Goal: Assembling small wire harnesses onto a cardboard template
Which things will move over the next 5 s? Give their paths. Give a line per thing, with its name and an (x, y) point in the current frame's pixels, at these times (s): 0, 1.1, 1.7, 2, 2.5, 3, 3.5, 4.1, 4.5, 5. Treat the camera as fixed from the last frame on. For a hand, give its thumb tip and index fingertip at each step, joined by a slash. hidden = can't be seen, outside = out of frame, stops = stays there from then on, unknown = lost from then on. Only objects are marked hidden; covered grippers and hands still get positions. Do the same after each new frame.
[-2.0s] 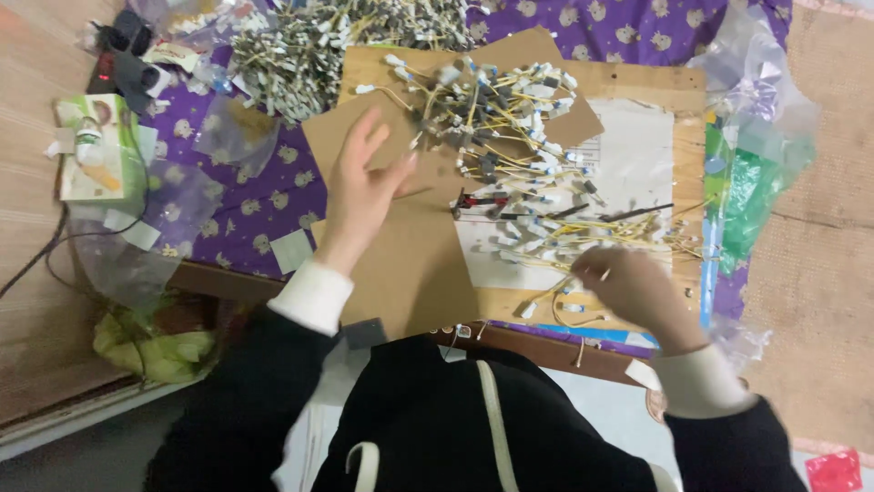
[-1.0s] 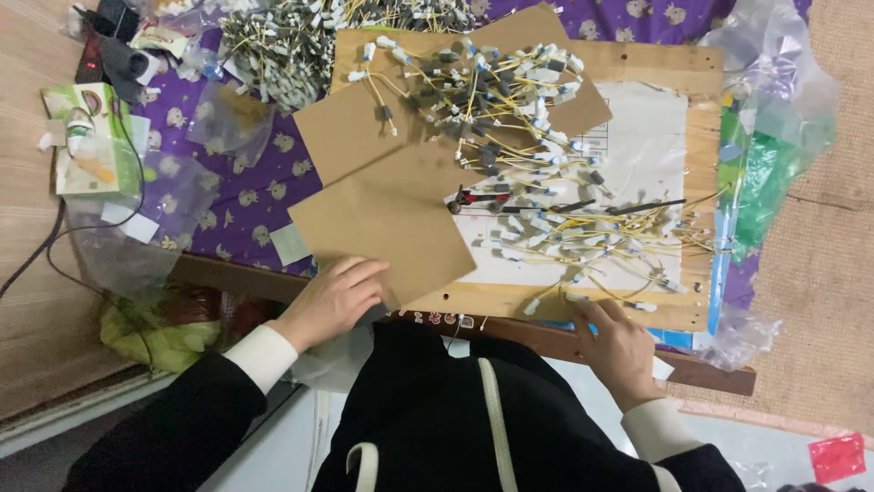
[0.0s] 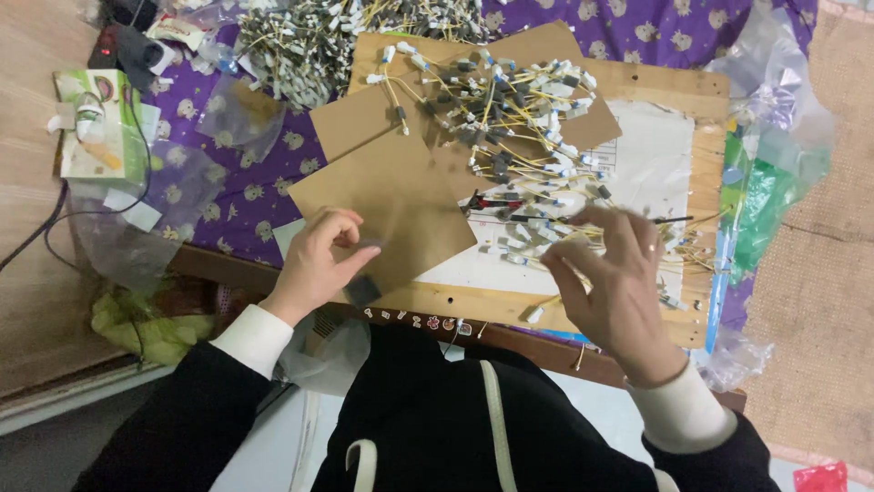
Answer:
yellow wire harness with white connectors: (574, 239) (508, 200) (509, 199) (509, 200) (515, 213) (529, 223) (539, 257) hidden hidden hidden
yellow wire harness with white connectors: (554, 298) (554, 298) (554, 298) (554, 298) (554, 298) (554, 298) (561, 297) (566, 296) (571, 291) (571, 290)
small gray foam pad: hidden (495, 207) (495, 206) (495, 206) (505, 196) (515, 219) (533, 247) hidden hidden hidden
left hand: (373, 250)/(351, 243) (496, 219)/(488, 217) (498, 216)/(489, 215) (503, 203)/(489, 212) (457, 170)/(506, 193) (495, 220)/(500, 175) (541, 264)/(547, 192) (380, 253)/(394, 239) (365, 301)/(371, 281) (368, 304)/(361, 288)
right hand: (548, 253)/(551, 256) (517, 212)/(503, 195) (519, 211)/(505, 200) (518, 214)/(505, 200) (523, 218)/(521, 214) (538, 233)/(535, 230) (543, 257)/(532, 255) (571, 282)/(586, 296) (577, 277)/(586, 283) (565, 288)/(573, 289)

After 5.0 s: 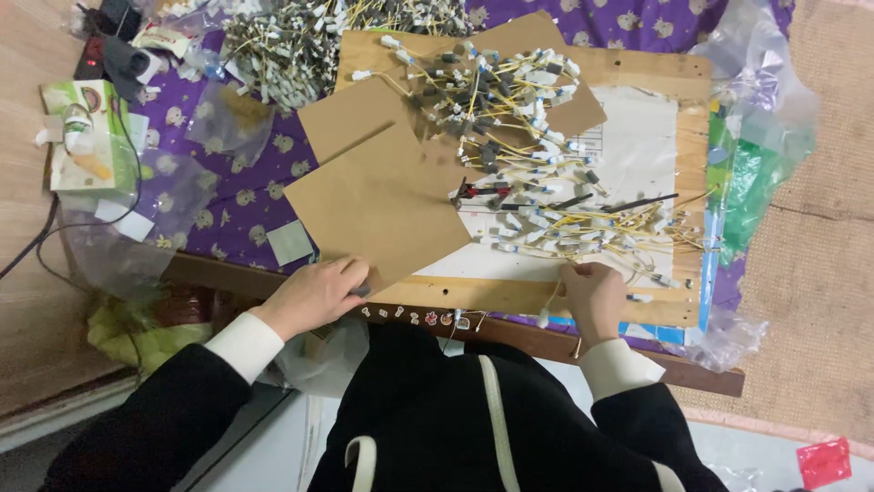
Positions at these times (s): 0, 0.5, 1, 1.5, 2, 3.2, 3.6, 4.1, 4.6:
yellow wire harness with white connectors: (564, 277) (584, 280) (528, 218) (483, 189) (495, 187) (502, 201) (500, 199) (508, 213) (434, 64)
small gray foam pad: (362, 290) (360, 290) (388, 260) (425, 220) (484, 194) (491, 198) (487, 193) (499, 210) hidden
left hand: (363, 299)/(356, 284) (358, 295)/(361, 279) (352, 297)/(350, 265) (425, 237)/(414, 228) (482, 206)/(473, 211) (484, 195)/(498, 188) (471, 192)/(472, 160) (504, 228)/(505, 150) (433, 79)/(406, 54)
right hand: (558, 275)/(566, 276) (578, 285)/(576, 283) (517, 205)/(512, 200) (490, 188)/(486, 187) (503, 193)/(494, 179) (513, 196)/(511, 195) (518, 201)/(506, 200) (516, 213)/(513, 222) (605, 262)/(622, 275)

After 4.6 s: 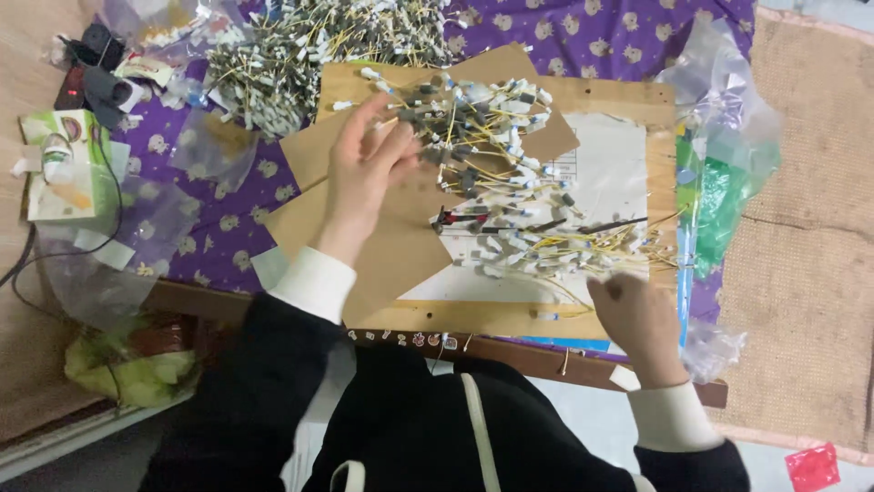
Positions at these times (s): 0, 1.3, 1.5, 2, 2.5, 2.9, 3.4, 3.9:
brown cardboard backing sheet: (369, 246) (362, 254) (352, 253) stops
yellow wire harness with white connectors: (571, 291) (572, 292) (492, 227) (464, 220) (473, 218) (473, 217) (473, 227) (479, 241)
small gray foam pad: hidden hidden (344, 300) (414, 267) (456, 227) (460, 227) (454, 219) (460, 244)
left hand: (408, 124)/(383, 97) (335, 373)/(309, 362) (341, 315)/(338, 306) (420, 278)/(418, 268) (463, 230)/(460, 234) (473, 219)/(460, 233) (421, 188)/(469, 209) (451, 242)/(452, 197)
right hand: (584, 288)/(601, 300) (576, 294)/(574, 281) (494, 240)/(493, 221) (476, 224)/(465, 216) (485, 225)/(475, 211) (489, 230)/(476, 214) (483, 228)/(480, 227) (492, 246)/(484, 251)

